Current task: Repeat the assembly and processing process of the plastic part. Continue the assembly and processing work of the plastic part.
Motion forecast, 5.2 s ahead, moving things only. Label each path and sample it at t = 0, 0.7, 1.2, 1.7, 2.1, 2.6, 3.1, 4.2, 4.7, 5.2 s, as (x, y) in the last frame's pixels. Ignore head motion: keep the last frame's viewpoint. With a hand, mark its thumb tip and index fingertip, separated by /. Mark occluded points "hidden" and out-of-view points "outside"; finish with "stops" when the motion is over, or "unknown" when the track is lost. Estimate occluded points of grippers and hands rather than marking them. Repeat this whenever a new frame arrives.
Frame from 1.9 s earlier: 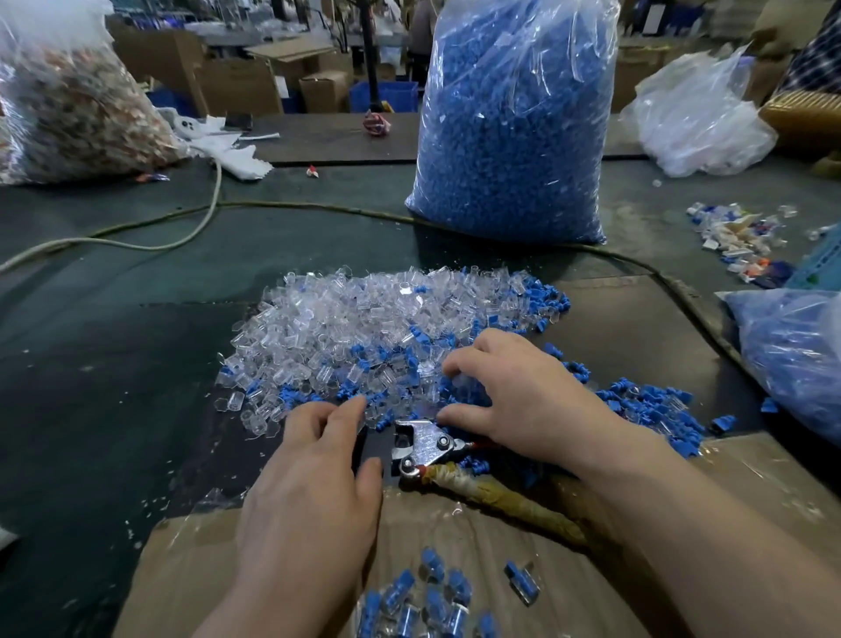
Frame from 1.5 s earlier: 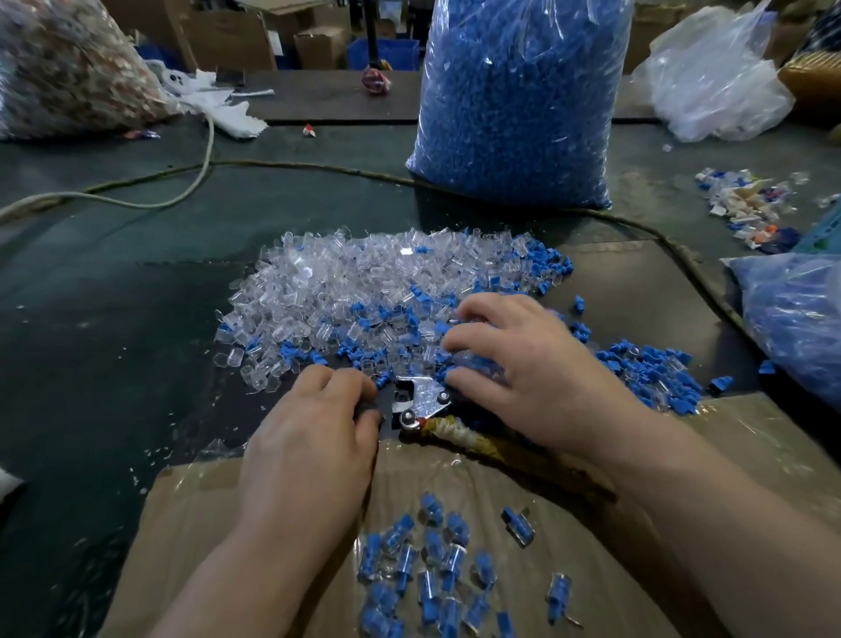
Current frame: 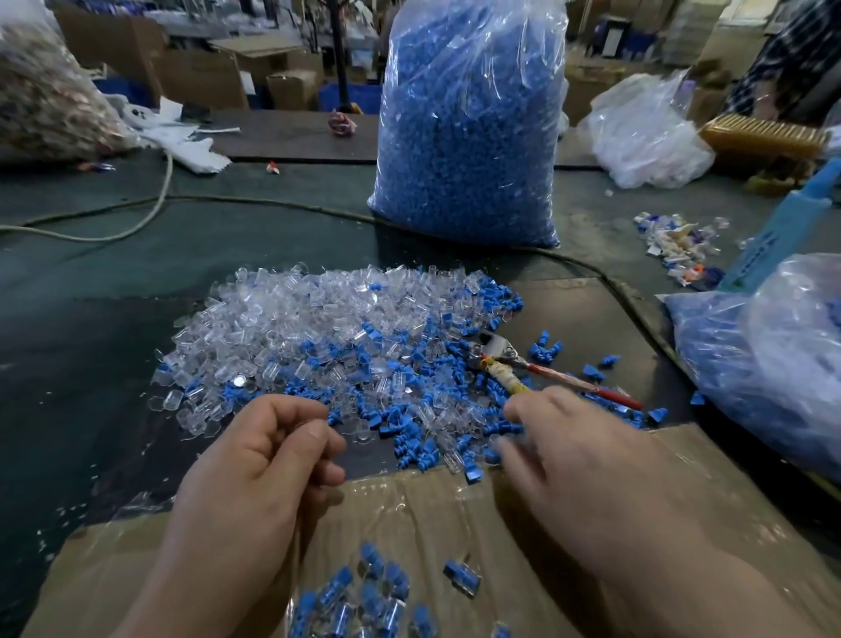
pliers with red and yellow taped handles: (523, 371) (513, 377) (513, 377) (513, 377) (513, 377) (504, 375) (496, 383) (420, 450) (417, 448) (422, 454)
clear plastic cap: hidden (354, 426) (360, 427) (361, 437) (361, 445) (361, 455) hidden (348, 425) (346, 423) hidden
small blue plastic plug: hidden hidden (423, 413) (374, 440) (372, 446) (370, 453) (354, 437) (348, 440) (347, 439) (356, 445)
left hand: (314, 425)/(332, 419) (348, 431)/(351, 423) (368, 444)/(348, 420) (374, 466)/(369, 432) (387, 460)/(377, 440) (362, 467)/(358, 445) (361, 458)/(349, 433) (343, 460)/(344, 431) (341, 460)/(345, 434) (354, 458)/(346, 427)
right hand: (490, 440)/(501, 421) (417, 424)/(424, 415) (426, 425)/(420, 416) (385, 452)/(365, 443) (380, 467)/(353, 452) (477, 425)/(516, 337) (506, 418)/(509, 347) (452, 500)/(428, 424) (449, 496)/(423, 423) (448, 503)/(424, 434)

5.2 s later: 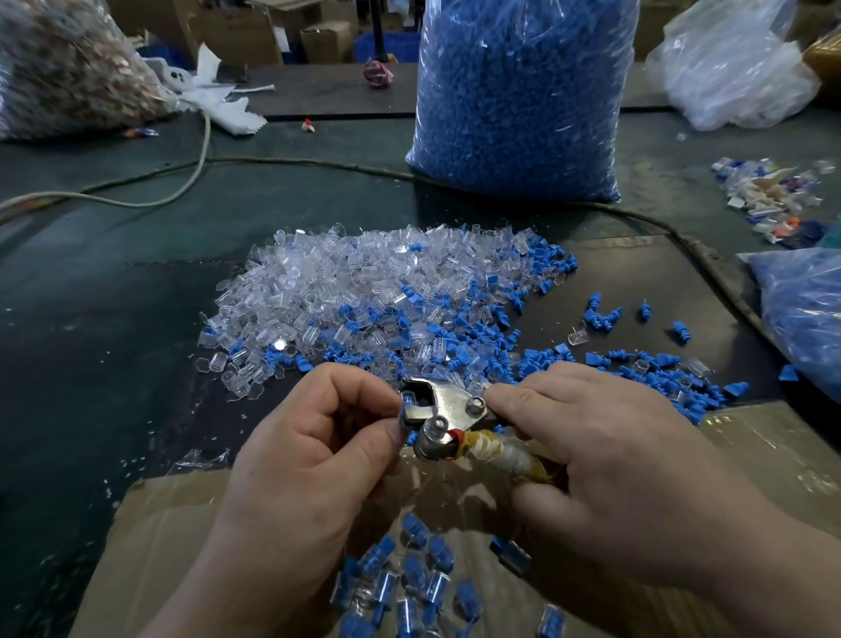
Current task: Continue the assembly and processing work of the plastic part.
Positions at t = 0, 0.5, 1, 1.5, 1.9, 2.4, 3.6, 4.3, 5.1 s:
pliers with red and yellow taped handles: (478, 431) (486, 400) (488, 370) stops
small blue plastic plug: (403, 417) (384, 408) (428, 435) (433, 446) hidden hidden hidden hidden hidden
small blue plastic plug: hidden hidden hidden hidden hidden hidden hidden (469, 411) (447, 426)
left hand: (402, 430)/(392, 397) (378, 422)/(381, 413) (427, 443)/(419, 418) (422, 421)/(400, 476) (415, 470)/(393, 469) (420, 451)/(414, 420) (461, 511)/(465, 476) (376, 408)/(385, 354) (389, 456)/(405, 421)
right hand: (505, 484)/(476, 407) (496, 451)/(508, 385) (439, 449)/(452, 447) (430, 452)/(463, 485) (443, 448)/(465, 459) (436, 437)/(415, 420) (448, 474)/(461, 474) (455, 412)/(456, 412) (437, 424)/(444, 429)

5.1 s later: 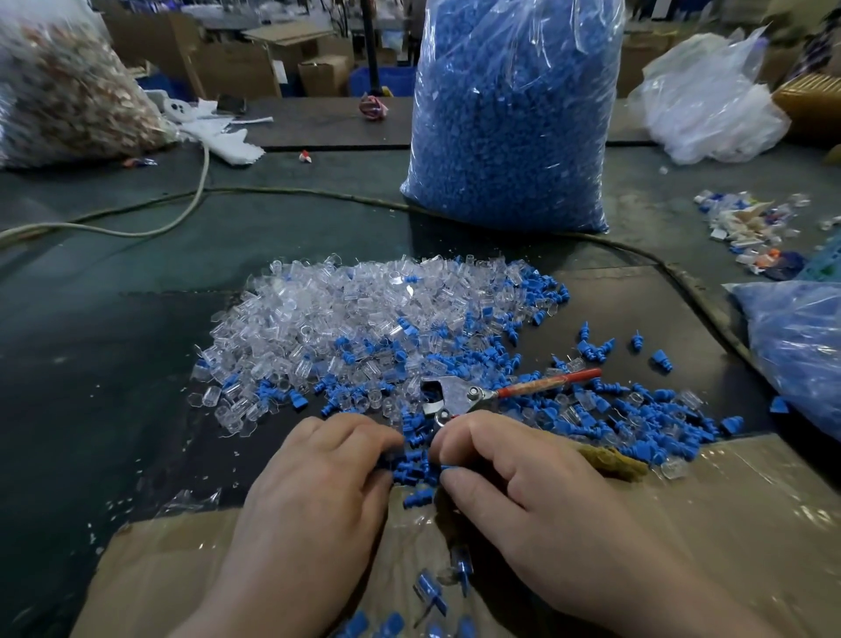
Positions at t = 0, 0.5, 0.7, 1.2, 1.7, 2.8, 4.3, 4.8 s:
pliers with red and yellow taped handles: (478, 397) (478, 397) (478, 397) (478, 397) (478, 397) (456, 434) (459, 433) (466, 422)
small blue plastic plug: (445, 468) (460, 440) (462, 440) (447, 449) (426, 469) (378, 433) hidden (420, 482)
clear plastic cap: hidden hidden hidden (397, 446) hidden (383, 424) hidden (416, 501)
left hand: (385, 496)/(402, 460) (370, 429)/(359, 447) (377, 444)/(363, 430) (381, 452)/(407, 439) (455, 473)/(431, 461) (381, 447)/(380, 437) (415, 477)/(421, 455) (429, 454)/(408, 489)
right hand: (435, 467)/(443, 472) (452, 454)/(456, 452) (457, 452)/(453, 445) (443, 456)/(443, 451) (433, 469)/(420, 457) (475, 486)/(471, 410) (447, 471)/(458, 411) (426, 472)/(440, 492)

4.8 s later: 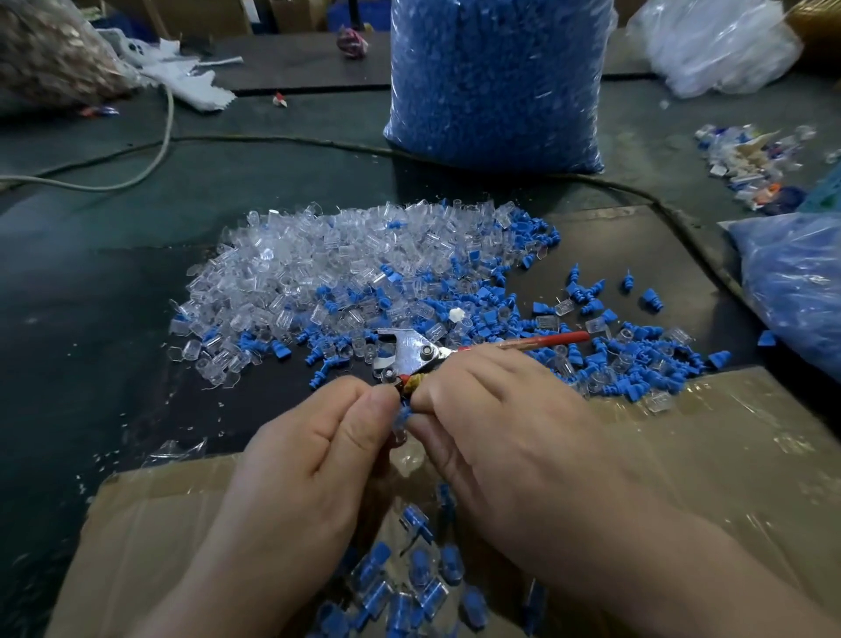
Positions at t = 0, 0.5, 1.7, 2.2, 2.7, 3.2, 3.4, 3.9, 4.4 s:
small blue plastic plug: (402, 416) (414, 489) hidden hidden hidden hidden hidden hidden hidden
clear plastic cap: hidden hidden hidden (374, 400) (388, 410) (398, 398) (403, 398) (406, 409) (409, 420)
small blue plastic plug: hidden hidden hidden hidden (455, 397) (416, 396) (422, 398) (418, 415) (411, 411)
left hand: (407, 385)/(392, 425) (414, 493)/(401, 476) (351, 400)/(348, 368) (385, 418)/(395, 375) (406, 427)/(393, 394) (409, 406)/(418, 379) (404, 420)/(408, 389) (409, 435)/(413, 410) (409, 441)/(415, 395)
right hand: (408, 405)/(424, 426) (408, 429)/(419, 440) (398, 434)/(389, 381) (410, 420)/(420, 424) (445, 398)/(424, 399) (428, 397)/(404, 397) (438, 399)/(414, 395) (424, 418)/(403, 409) (421, 408)/(409, 417)

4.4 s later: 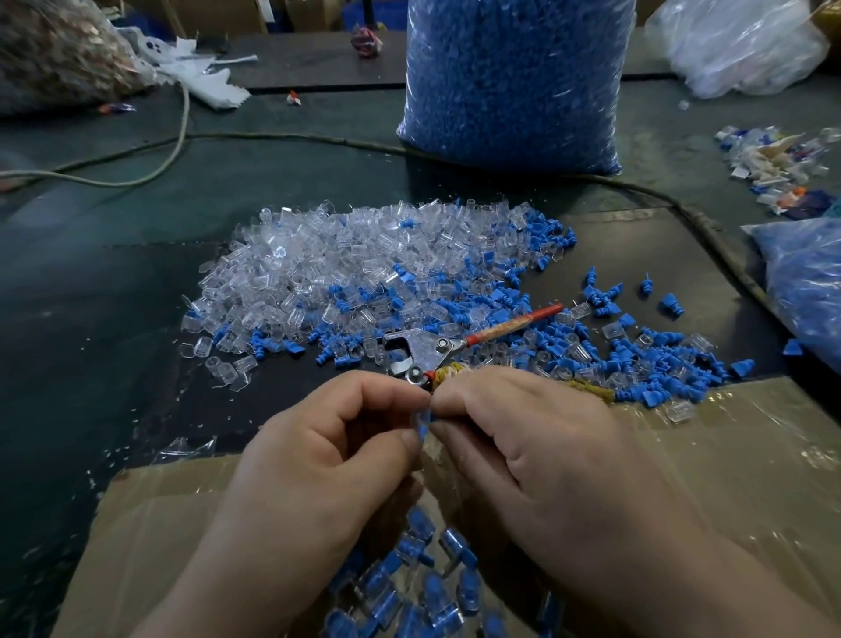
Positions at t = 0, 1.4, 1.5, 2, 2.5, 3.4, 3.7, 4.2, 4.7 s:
pliers with red and yellow taped handles: (460, 351) (455, 364) (460, 356) (452, 369) (453, 383) (467, 363) (461, 364) (470, 357) (470, 357)
clear plastic cap: (420, 426) hidden hidden (362, 358) (361, 360) hidden hidden (413, 440) hidden
small blue plastic plug: (423, 417) (399, 395) (398, 395) (363, 371) (360, 373) (399, 412) (406, 417) (420, 427) (433, 517)
left hand: (420, 448)/(426, 401) (390, 429)/(390, 405) (389, 424)/(389, 404) (357, 379)/(354, 376) (373, 387)/(361, 382) (392, 420)/(398, 405) (390, 411)/(392, 393) (401, 408)/(397, 434) (431, 523)/(422, 504)
right hand: (434, 415)/(420, 424) (472, 395)/(479, 323) (483, 384)/(489, 321) (484, 420)/(476, 358) (479, 437)/(466, 362) (478, 397)/(506, 342) (452, 395)/(470, 340) (429, 423)/(445, 438) (430, 442)/(440, 433)

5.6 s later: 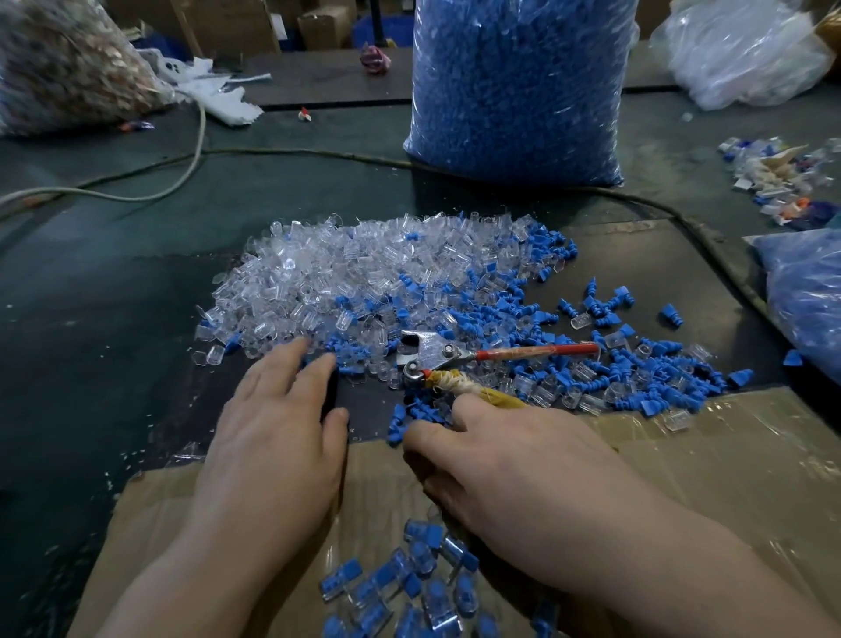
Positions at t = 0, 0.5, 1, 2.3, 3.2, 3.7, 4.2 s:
clear plastic cap: hidden hidden hidden hidden hidden (394, 399) (426, 421)
left hand: (346, 405)/(326, 345) (368, 424)/(359, 370) (412, 451)/(435, 416) (387, 390)/(393, 384) (415, 413)/(423, 389) (408, 416)/(391, 374) (419, 419)/(424, 409)
right hand: (408, 462)/(395, 429) (408, 439)/(429, 431) (410, 464)/(414, 420) (422, 427)/(426, 404) (419, 456)/(413, 412) (422, 453)/(436, 438) (435, 450)/(431, 438)

